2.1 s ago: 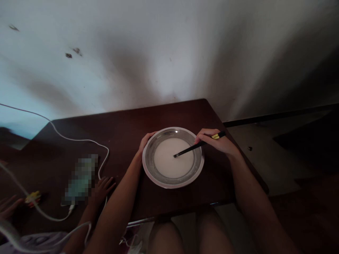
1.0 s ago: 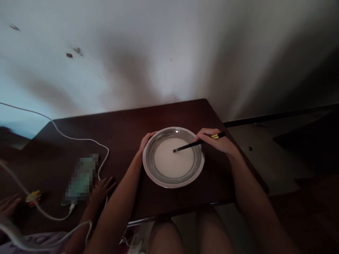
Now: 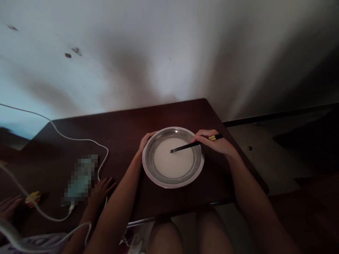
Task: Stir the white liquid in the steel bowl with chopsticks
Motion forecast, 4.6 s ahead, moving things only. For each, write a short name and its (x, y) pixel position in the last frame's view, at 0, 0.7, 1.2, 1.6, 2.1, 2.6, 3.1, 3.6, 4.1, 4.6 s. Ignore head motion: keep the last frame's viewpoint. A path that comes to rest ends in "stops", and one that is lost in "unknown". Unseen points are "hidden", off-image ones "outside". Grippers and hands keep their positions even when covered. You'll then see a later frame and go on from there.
black chopsticks with gold bands: (197, 143) (198, 147) (192, 148) (192, 149) (195, 144) (200, 145) (197, 148) (194, 147) (199, 144) (194, 148)

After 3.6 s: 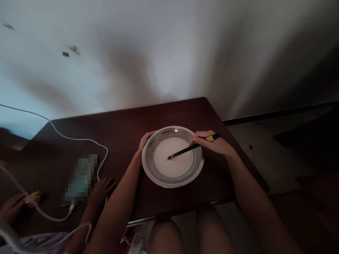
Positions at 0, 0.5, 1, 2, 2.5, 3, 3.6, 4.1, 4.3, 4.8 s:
black chopsticks with gold bands: (194, 146) (199, 143) (194, 148) (200, 143) (198, 147) (193, 146) (201, 141) (199, 146) (197, 142) (201, 142)

